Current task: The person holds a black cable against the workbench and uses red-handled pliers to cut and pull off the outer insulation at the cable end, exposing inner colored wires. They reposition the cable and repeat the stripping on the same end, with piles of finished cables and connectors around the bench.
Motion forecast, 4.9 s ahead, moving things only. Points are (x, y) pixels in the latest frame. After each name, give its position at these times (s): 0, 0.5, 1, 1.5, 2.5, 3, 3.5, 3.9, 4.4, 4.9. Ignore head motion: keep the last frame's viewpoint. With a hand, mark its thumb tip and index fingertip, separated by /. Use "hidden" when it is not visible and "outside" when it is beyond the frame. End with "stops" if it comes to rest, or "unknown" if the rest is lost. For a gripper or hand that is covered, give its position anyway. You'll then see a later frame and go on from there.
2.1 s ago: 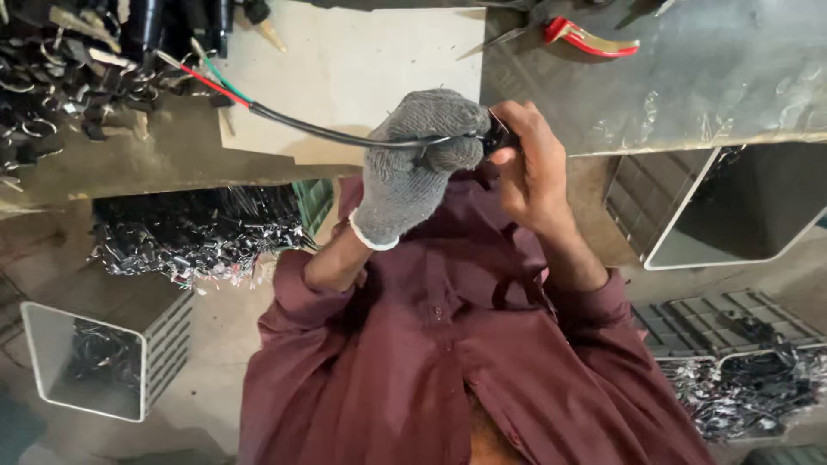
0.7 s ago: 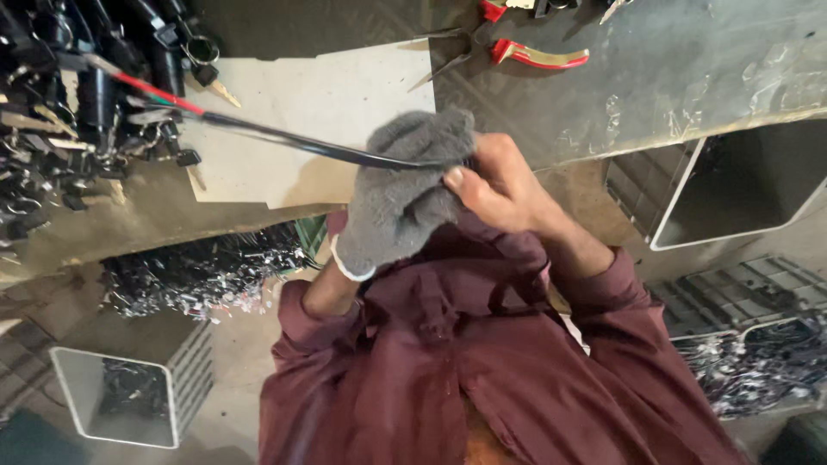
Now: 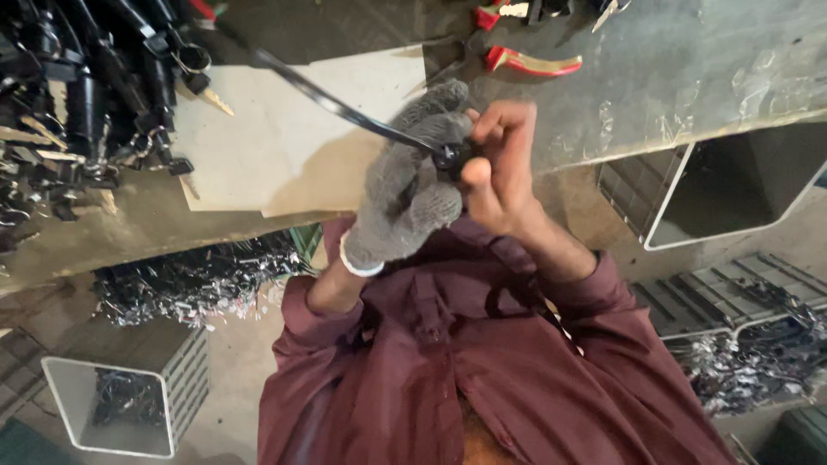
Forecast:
red-handled pliers: (498, 56) (493, 43) (521, 101) (448, 151) (461, 165) (462, 169) (432, 129) (442, 90) stops
black cable with key switch: (388, 133) (404, 106) (444, 115) (448, 115) (460, 114) (463, 132) (330, 177) hidden hidden hidden
black cable with key switch: hidden hidden hidden hidden hidden hidden hidden hidden (463, 94) (398, 190)
left hand: (455, 195)/(450, 139) (392, 177)/(400, 151) (393, 184)/(398, 130) (403, 227)/(393, 157) (405, 189)/(393, 153) (430, 227)/(413, 148) (345, 160)/(308, 102) (330, 106)/(245, 38) (443, 178)/(449, 147) (409, 186)/(414, 167)
right hand: (474, 167)/(482, 122) (474, 79)/outside (461, 146)/(461, 124) (417, 143)/(457, 124) (468, 160)/(477, 147) (408, 160)/(441, 139) (426, 132)/(439, 85) unknown

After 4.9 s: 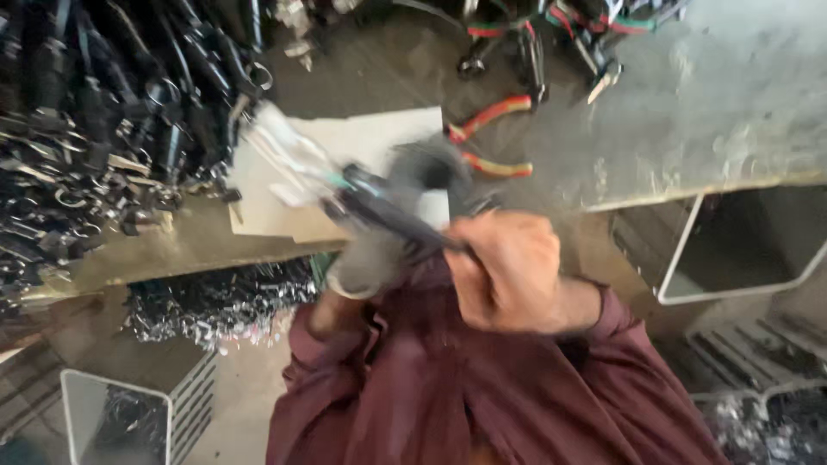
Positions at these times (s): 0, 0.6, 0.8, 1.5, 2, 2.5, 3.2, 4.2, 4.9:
red-handled pliers: (463, 139) (463, 139) (463, 139) (463, 139) (463, 139) (463, 139) (463, 139) (449, 188) (445, 210)
black cable with key switch: (416, 230) (461, 233) (543, 293) (372, 204) (374, 186) (378, 172) (347, 131) (455, 175) (452, 168)
left hand: (426, 228)/(431, 211) (515, 313)/(527, 304) (515, 314)/(521, 304) (435, 211)/(408, 169) (456, 218)/(441, 186) (448, 233)/(450, 203) (377, 172)/(387, 143) (435, 252)/(411, 178) (424, 216)/(392, 174)
right hand: (439, 260)/(437, 248) (581, 287)/(513, 296) (776, 248)/(716, 288) (456, 201)/(459, 162) (456, 203)/(454, 171) (447, 215)/(441, 211) (440, 213)/(462, 136) (440, 189)/(448, 167) (427, 224)/(456, 194)

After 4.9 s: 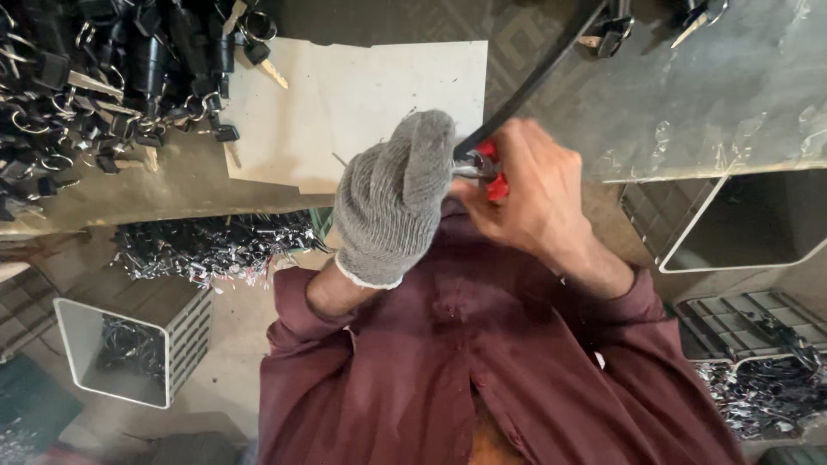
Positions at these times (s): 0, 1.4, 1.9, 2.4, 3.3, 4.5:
red-handled pliers: (487, 168) (503, 95) stops
black cable with key switch: hidden hidden (456, 125) (319, 65) (423, 212) (392, 133)
left hand: (457, 171)/(430, 118) (423, 111)/(376, 34) (457, 195)/(477, 168) (400, 167)/(399, 154) (290, 179)/(347, 144) (436, 162)/(428, 128)

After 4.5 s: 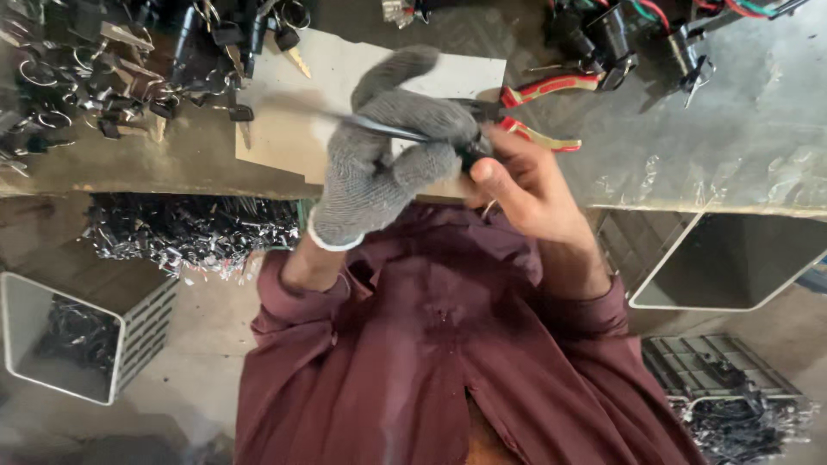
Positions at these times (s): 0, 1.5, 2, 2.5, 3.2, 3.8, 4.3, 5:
red-handled pliers: (512, 108) (512, 108) (512, 108) (512, 108) (508, 136) (497, 173) (496, 165) (495, 178)
black cable with key switch: (407, 134) (407, 154) (396, 209) (373, 95) (504, 152) (507, 153) (487, 142) (508, 134)
left hand: (449, 164)/(446, 131) (462, 190)/(461, 159) (464, 236)/(476, 206) (397, 140)/(410, 112) (476, 225)/(452, 144) (476, 227)/(430, 114) (474, 210)/(440, 127) (444, 190)/(449, 155)
right hand: (474, 175)/(462, 140) (469, 189)/(460, 187) (471, 236)/(434, 208) (451, 186)/(497, 112) (479, 150)/(490, 121) (457, 164)/(493, 143) (473, 158)/(497, 136) (483, 178)/(500, 162)

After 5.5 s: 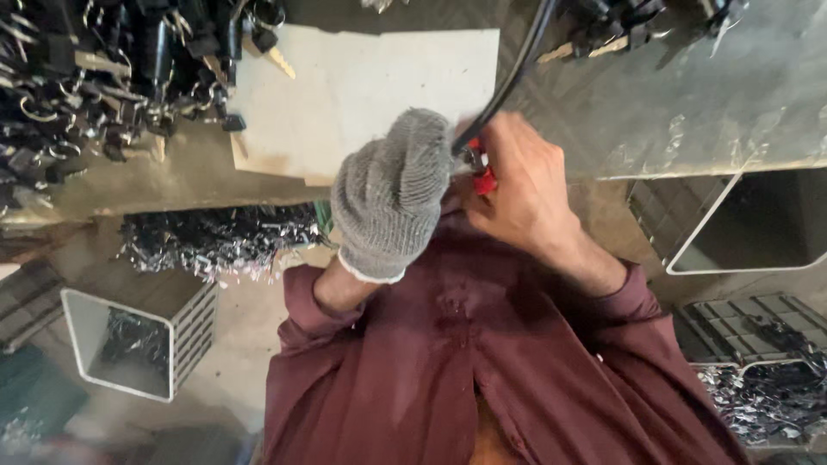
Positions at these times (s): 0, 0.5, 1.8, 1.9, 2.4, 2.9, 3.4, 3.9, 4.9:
red-handled pliers: (479, 164) hidden (486, 83) stops
black cable with key switch: (491, 111) (531, 152) hidden hidden hidden hidden hidden hidden hidden
black cable with key switch: hidden hidden (729, 62) (750, 119) (416, 212) (588, 269) (585, 183) (385, 139) (405, 115)
left hand: (435, 158)/(426, 114) (487, 230)/(492, 150) (565, 179)/(566, 75) (571, 180)/(580, 106) (349, 152)/(369, 147) (528, 243)/(524, 235) (502, 225)/(525, 196) (448, 129)/(444, 99) (470, 151)/(463, 113)
right hand: (471, 171)/(479, 136) (432, 152)/(483, 132) (808, 85)/(737, 49) outside/(752, 66) (449, 231)/(454, 211) (658, 262)/(602, 227) outside (494, 161)/(485, 110) (488, 151)/(477, 119)

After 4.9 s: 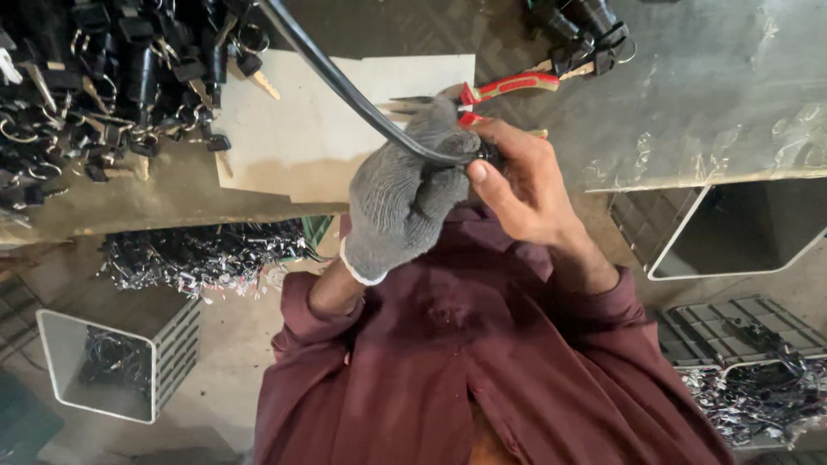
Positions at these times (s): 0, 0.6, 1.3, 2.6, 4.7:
red-handled pliers: (470, 105) (470, 105) (469, 106) (484, 163) (498, 100)
black cable with key switch: (394, 134) (389, 235) (346, 103) (505, 138) hidden
left hand: (458, 167)/(450, 133) (464, 247)/(475, 211) (371, 137)/(381, 92) (461, 199)/(426, 135) (497, 137)/(489, 53)
right hand: (474, 168)/(463, 137) (476, 239)/(445, 221) (443, 151)/(487, 80) (455, 152)/(487, 143) (776, 36)/(767, 21)

